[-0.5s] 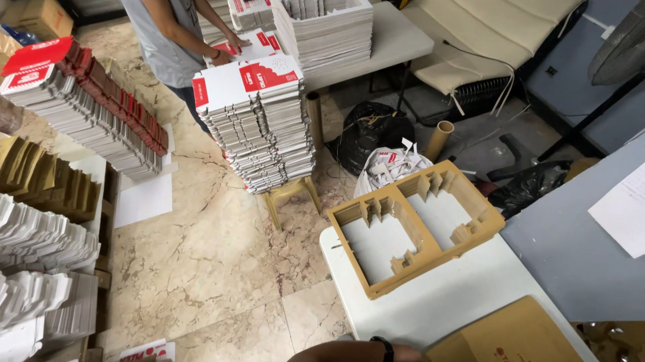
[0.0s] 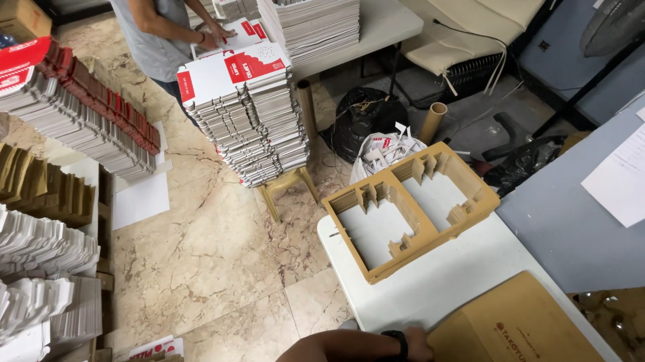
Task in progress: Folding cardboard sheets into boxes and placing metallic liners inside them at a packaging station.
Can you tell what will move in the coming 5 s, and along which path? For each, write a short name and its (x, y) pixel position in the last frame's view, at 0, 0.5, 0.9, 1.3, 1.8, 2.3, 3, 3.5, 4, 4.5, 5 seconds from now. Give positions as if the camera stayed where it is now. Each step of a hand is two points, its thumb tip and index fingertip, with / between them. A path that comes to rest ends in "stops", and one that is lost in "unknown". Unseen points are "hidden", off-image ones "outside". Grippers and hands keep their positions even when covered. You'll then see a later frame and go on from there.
stack of brown printed cardboard sheets: (514, 334) outside outside outside outside outside outside outside outside outside outside
left hand: (436, 358)/(423, 349) outside outside/(421, 361) outside outside outside (434, 339)/(422, 314) (485, 326)/(472, 304) (428, 338)/(416, 326) (451, 361)/(421, 343) outside

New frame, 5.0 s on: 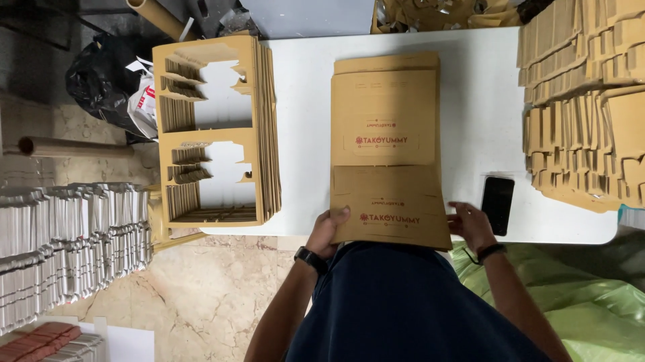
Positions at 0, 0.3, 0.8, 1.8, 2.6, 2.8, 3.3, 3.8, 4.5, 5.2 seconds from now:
stack of brown printed cardboard sheets: (388, 161) (388, 158) (387, 147) (390, 133) (388, 150) (388, 149) (389, 141) (386, 160) (386, 156) (385, 154)
left hand: (354, 206)/(350, 206) (351, 192)/(353, 199) (340, 174)/(328, 150) (345, 147)/(335, 159) (349, 155)/(343, 157) (348, 156)/(340, 160) (339, 163)/(335, 162) (317, 193)/(320, 189) (356, 208)/(348, 194) (346, 228)/(330, 211)
right hand: (456, 202)/(449, 202) (434, 207)/(436, 187) (438, 165)/(441, 163) (435, 143)/(434, 147) (438, 160)/(438, 161) (440, 158)/(441, 158) (441, 158)/(439, 157) (476, 196)/(441, 196) (424, 208)/(430, 192) (418, 221)/(441, 199)

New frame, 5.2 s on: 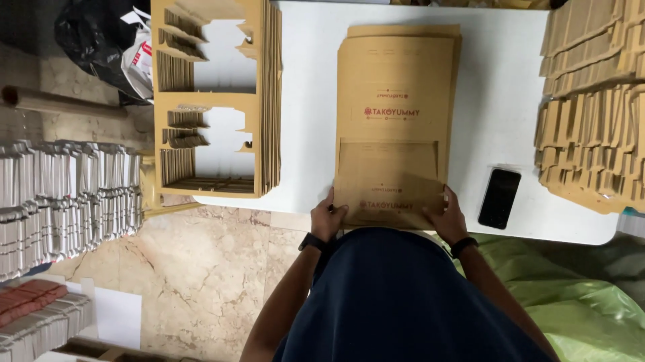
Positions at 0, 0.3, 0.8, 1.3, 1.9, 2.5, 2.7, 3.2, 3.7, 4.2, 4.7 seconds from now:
die-cut cardboard box blank with foil backing: hidden hidden hidden hidden (386, 177) (386, 177) (386, 177) (381, 170) (399, 80) (385, 176) (389, 177)
left hand: (345, 207)/(330, 188) (339, 190)/(333, 188) (343, 199)/(336, 201) (339, 193)/(335, 193) (343, 191)/(341, 193) (342, 191)/(343, 194) (340, 187)/(344, 186) (331, 173)/(334, 176) (346, 196)/(340, 186) (345, 197)/(341, 189) (338, 191)/(340, 188)
right hand: (421, 205)/(446, 185) (418, 202)/(443, 185) (424, 201)/(444, 187) (424, 197)/(442, 185) (391, 146)/(389, 127) (389, 138)/(384, 128) (380, 163)/(383, 149) (406, 155)/(401, 149) (437, 71)/(459, 80) (379, 203)/(375, 198) (376, 214)/(370, 208)

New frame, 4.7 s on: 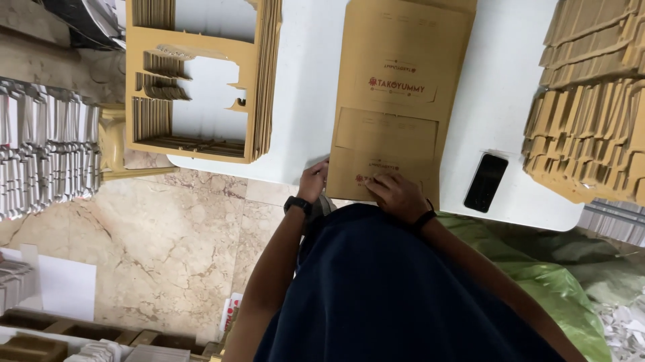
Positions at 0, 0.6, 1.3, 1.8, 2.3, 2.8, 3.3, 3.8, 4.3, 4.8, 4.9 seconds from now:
stack of brown printed cardboard sheets: (395, 104) (394, 107) (403, 104) (404, 98) (405, 80) (403, 63) (402, 86) (411, 74) (406, 99) stops
left hand: (333, 162)/(333, 160) (339, 163)/(330, 158) (371, 157)/(339, 148) (355, 117)/(358, 123) (365, 109)/(352, 73) (356, 82)/(342, 90) (356, 102)/(348, 97) (358, 101)/(354, 101) (360, 135)/(352, 104) (365, 134)/(359, 136) (369, 136)/(359, 128)
right hand: (371, 189)/(366, 182) (366, 192)/(364, 182) (449, 179)/(453, 169) (439, 152)/(446, 122) (442, 107)/(451, 113) (441, 72)/(442, 90) (438, 114)/(435, 124) (448, 108)/(450, 116) (466, 146)/(456, 126) (440, 143)/(438, 140) (442, 143)/(440, 140)

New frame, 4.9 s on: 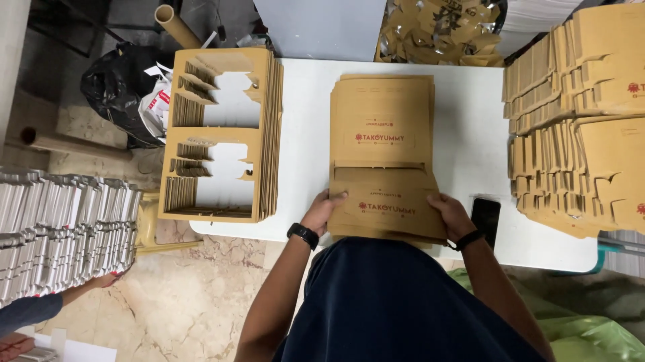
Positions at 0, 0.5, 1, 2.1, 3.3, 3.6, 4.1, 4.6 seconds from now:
left hand: (353, 193)/(347, 187) (349, 218)/(339, 215) (346, 258)/(326, 216) (337, 220)/(330, 216) (333, 159)/(331, 165) (338, 158)/(335, 161) (338, 166)/(334, 166) (350, 177)/(332, 164)
right hand: (425, 194)/(426, 192) (408, 213)/(424, 204) (401, 241)/(428, 215) (418, 213)/(432, 208) (422, 226)/(431, 219) (421, 227)/(431, 221) (420, 234)/(430, 228) (419, 233)/(430, 230)

